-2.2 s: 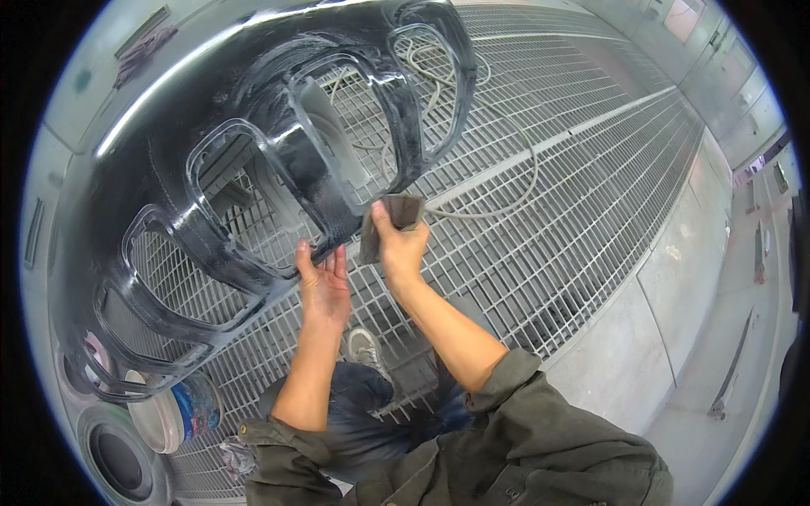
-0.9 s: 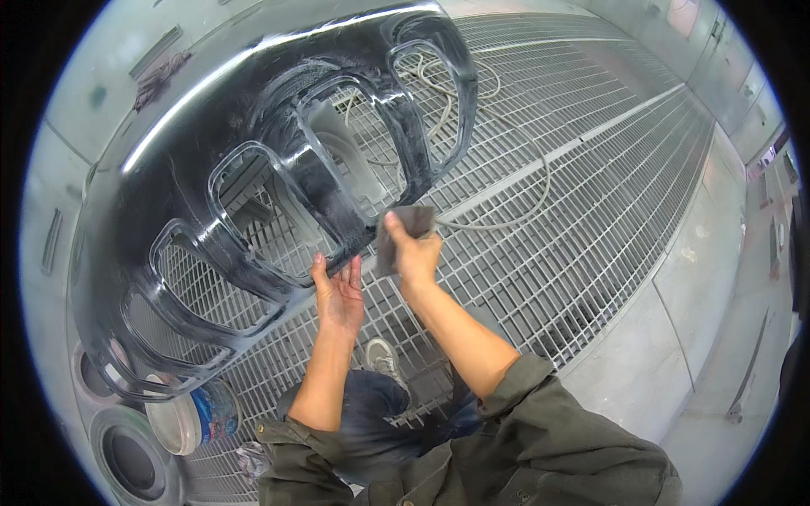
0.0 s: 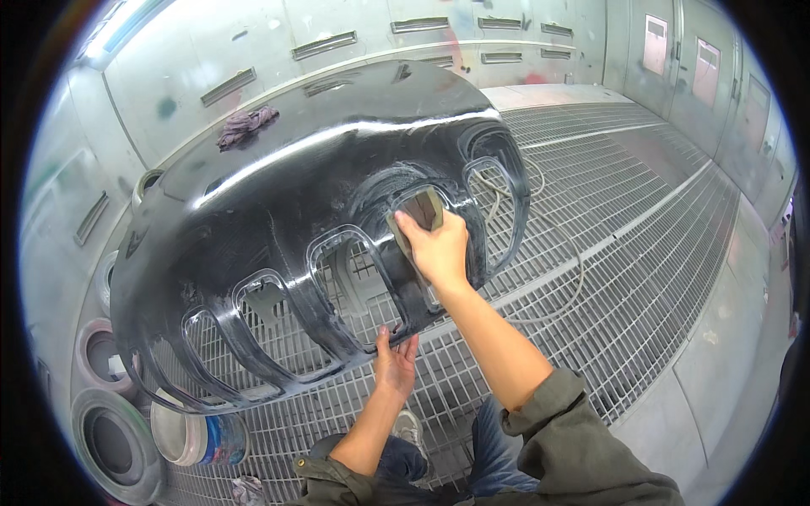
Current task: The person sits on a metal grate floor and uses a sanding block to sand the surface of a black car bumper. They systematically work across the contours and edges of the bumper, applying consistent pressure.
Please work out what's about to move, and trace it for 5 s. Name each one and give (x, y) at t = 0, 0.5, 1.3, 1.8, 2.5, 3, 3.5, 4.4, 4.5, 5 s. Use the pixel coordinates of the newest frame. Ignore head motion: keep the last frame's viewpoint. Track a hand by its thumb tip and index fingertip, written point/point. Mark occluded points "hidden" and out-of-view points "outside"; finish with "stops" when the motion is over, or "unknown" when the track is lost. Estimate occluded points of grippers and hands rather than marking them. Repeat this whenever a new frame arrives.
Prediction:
gray sanding sponge: (419, 213) (417, 203) (448, 319) (443, 278) (441, 284) (410, 203) (424, 228) (437, 293) (432, 289) (413, 260)
right hand: (400, 215)/(408, 217) (402, 208)/(411, 209) (436, 316)/(446, 314) (420, 270)/(431, 268) (426, 273)/(433, 274) (396, 209)/(415, 205) (409, 230)/(423, 230) (431, 286)/(438, 279) (428, 286)/(435, 279) (419, 266)/(422, 251)

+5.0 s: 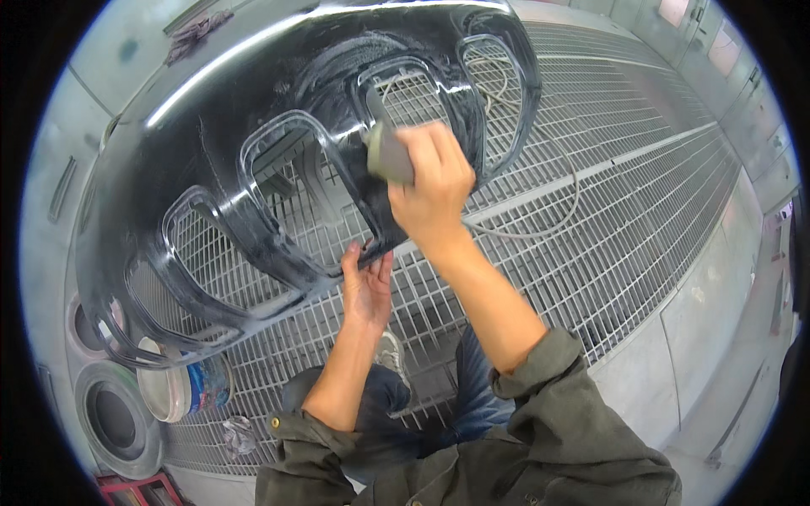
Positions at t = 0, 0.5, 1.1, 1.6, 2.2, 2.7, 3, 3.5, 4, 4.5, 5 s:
gray sanding sponge: (390, 154) (441, 253) (423, 237) (449, 248) (431, 239) (451, 218) (474, 200) (464, 97) (487, 195) (491, 164) (479, 192)
right hand: (397, 163)/(402, 142) (443, 256)/(449, 245) (418, 231)/(427, 220) (434, 231)/(440, 232) (419, 220)/(418, 225) (441, 198)/(440, 205) (463, 185)/(467, 186) (446, 92)/(468, 92) (469, 184)/(480, 183) (471, 159)/(484, 151) (462, 184)/(468, 184)

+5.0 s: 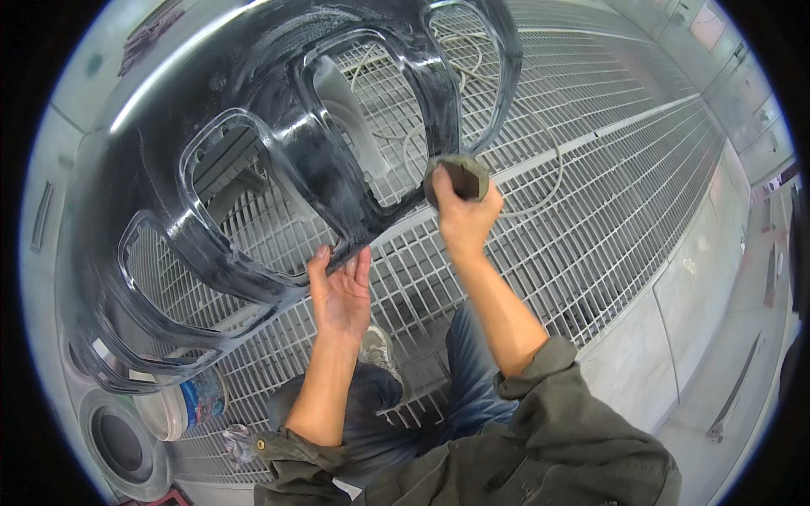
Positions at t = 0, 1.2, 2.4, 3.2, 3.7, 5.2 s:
gray sanding sponge: (456, 178) (407, 228) (384, 34) (323, 44) (400, 177) (415, 148)
left hand: (322, 244)/(335, 242) (319, 245)/(337, 240) (329, 247)/(345, 242) (327, 244)/(340, 242) (326, 243)/(341, 240) (317, 235)/(359, 211)
right hand: (435, 171)/(443, 170) (388, 215)/(396, 211) (365, 47)/(377, 30) (310, 72)/(328, 56) (379, 174)/(386, 164) (380, 180)/(420, 118)

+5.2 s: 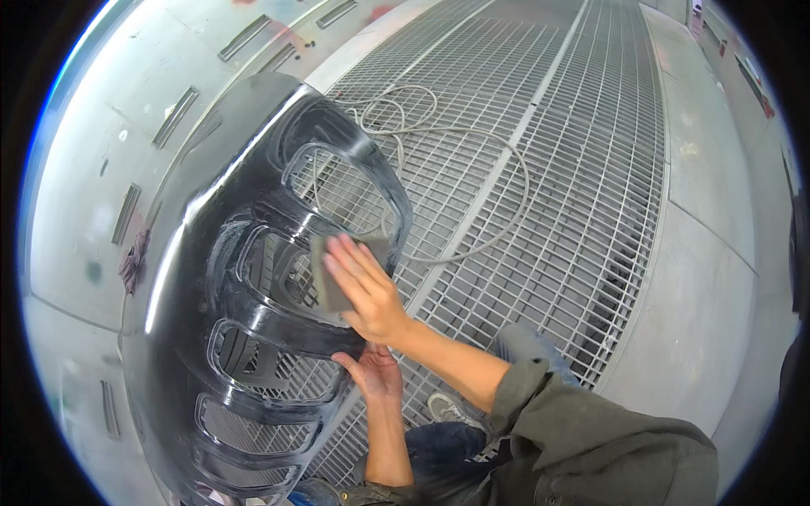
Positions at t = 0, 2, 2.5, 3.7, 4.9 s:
gray sanding sponge: (344, 271) (328, 143) (307, 151) (408, 258) (438, 222)
right hand: (338, 305)/(330, 253) (334, 172)/(327, 129) (312, 167)/(309, 135) (416, 286)/(393, 259) (421, 222)/(424, 216)

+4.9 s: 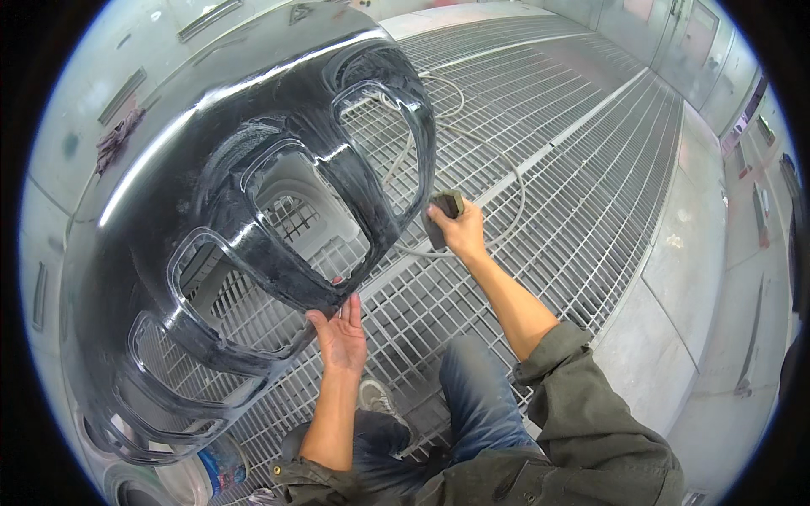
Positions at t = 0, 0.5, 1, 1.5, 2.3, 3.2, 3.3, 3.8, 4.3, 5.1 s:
gray sanding sponge: (443, 214) (434, 201) (423, 196) (420, 117) (412, 226) (402, 203) (400, 186) (399, 190) (444, 206) (502, 318)
left hand: (303, 314)/(328, 282) (296, 317)/(320, 284) (292, 315)/(319, 285) (295, 315)/(321, 282) (293, 314)/(318, 283) (292, 314)/(320, 280) (293, 313)/(323, 280) (293, 315)/(323, 283) (325, 301)/(347, 285) (542, 281)/(530, 267)
right hand: (427, 207)/(432, 203) (419, 189)/(424, 184) (414, 191)/(427, 188) (412, 122)/(428, 121) (404, 210)/(409, 211) (389, 203)/(398, 198) (383, 190)/(393, 184) (381, 200)/(392, 192) (428, 217)/(430, 207) (516, 280)/(523, 273)

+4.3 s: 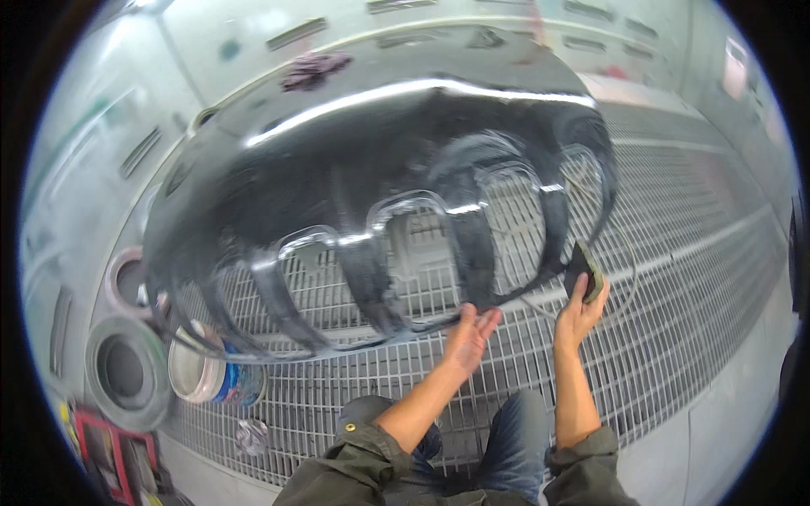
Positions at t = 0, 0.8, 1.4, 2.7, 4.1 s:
gray sanding sponge: (583, 272) (577, 389) (537, 459) (194, 358) (194, 358)
crumpled whitish rag: (252, 436) (252, 436) (252, 436) (252, 436) (147, 416)
left hand: (461, 301)/(482, 297) (638, 366)/(631, 353) (447, 480)/(449, 477) (196, 459)/(204, 462) (109, 385)/(122, 383)
right hand: (579, 276)/(584, 269) (607, 361)/(614, 359) (544, 451)/(545, 447) (204, 432)/(216, 437) (125, 388)/(140, 396)

